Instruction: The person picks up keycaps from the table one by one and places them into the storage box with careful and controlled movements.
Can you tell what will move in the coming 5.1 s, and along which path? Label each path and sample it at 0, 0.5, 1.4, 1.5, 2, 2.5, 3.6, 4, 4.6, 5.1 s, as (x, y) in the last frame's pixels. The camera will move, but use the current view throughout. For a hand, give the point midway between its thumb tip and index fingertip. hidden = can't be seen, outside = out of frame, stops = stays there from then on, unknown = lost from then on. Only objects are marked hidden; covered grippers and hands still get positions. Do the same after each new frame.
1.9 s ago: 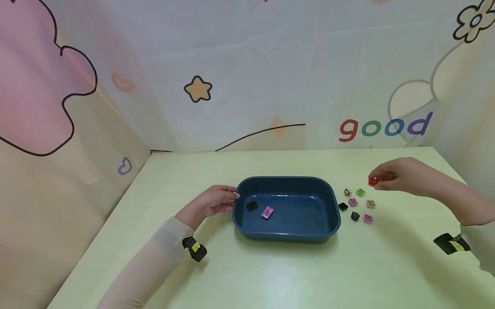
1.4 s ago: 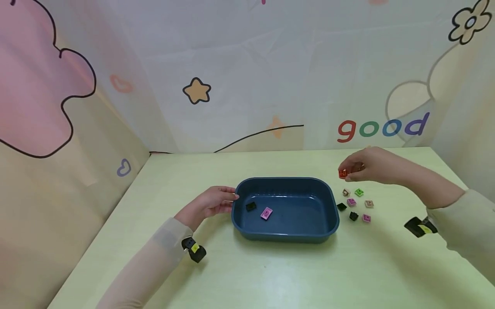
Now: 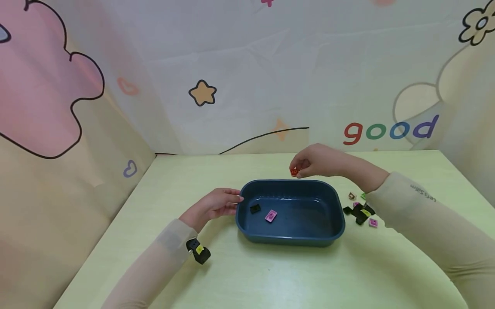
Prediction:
red keycap: (294, 172) (283, 176) (270, 186) (269, 189) (266, 197) (267, 202) stops
right hand: (294, 173) (283, 177) (271, 187) (270, 188) (267, 195) (268, 201) (267, 203) (267, 201) (272, 185) (314, 176)

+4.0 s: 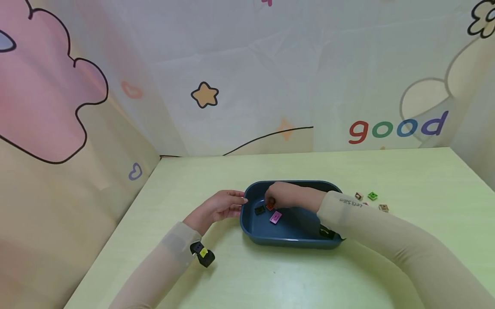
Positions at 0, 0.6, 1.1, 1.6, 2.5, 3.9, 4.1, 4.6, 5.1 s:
beige keycap: (384, 208) (384, 208) (384, 208) (384, 208) (384, 208) (384, 207) (385, 206) (393, 184) (375, 166)
right hand: (271, 203) (276, 186) (319, 176) (356, 183) (380, 205) (380, 205) (381, 202) (387, 185) (369, 170)

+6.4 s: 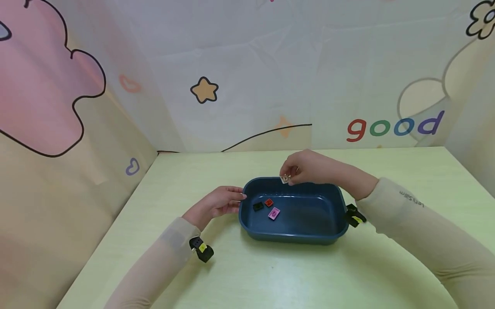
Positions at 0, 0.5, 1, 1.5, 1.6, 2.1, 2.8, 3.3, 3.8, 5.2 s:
beige keycap: (285, 179) (273, 186) (263, 195) (259, 205) (258, 207) (258, 213) (259, 218) stops
right hand: (285, 179) (274, 186) (264, 194) (260, 202) (260, 204) (260, 211) (261, 215) (260, 214) (272, 189) (362, 193)

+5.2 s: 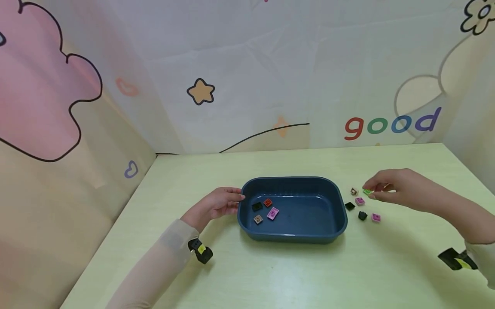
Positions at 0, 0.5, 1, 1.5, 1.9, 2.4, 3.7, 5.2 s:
small pink keycap: (376, 218) (376, 218) (376, 218) (376, 218) (376, 217) (376, 217) (383, 193) (318, 164)
right hand: (360, 191) (366, 205) (369, 211) (370, 214) (370, 214) (371, 213) (375, 193) (315, 168)

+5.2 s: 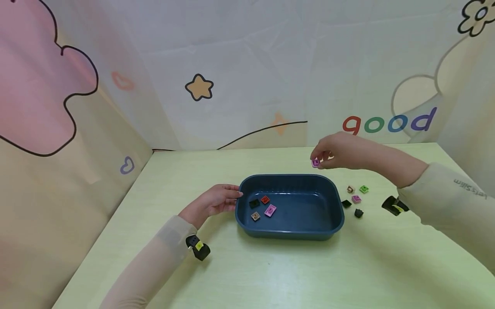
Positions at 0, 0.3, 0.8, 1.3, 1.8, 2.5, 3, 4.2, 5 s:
small pink keycap: (316, 162) (304, 166) (289, 172) (281, 181) (275, 187) (275, 196) (277, 198) stops
right hand: (313, 166) (302, 169) (288, 173) (280, 180) (275, 187) (274, 194) (276, 197) (276, 194) (292, 175)

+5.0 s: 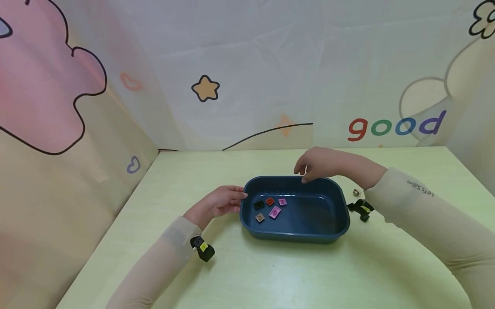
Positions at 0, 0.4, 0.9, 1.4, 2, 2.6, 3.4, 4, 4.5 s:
green keycap: (370, 192) (370, 192) (370, 192) (370, 192) (370, 192) (370, 192) (369, 192) (376, 183) (365, 162)
right hand: (298, 177) (312, 170) (327, 166) (345, 168) (366, 181) (367, 187) (365, 190) (368, 183) (358, 166)

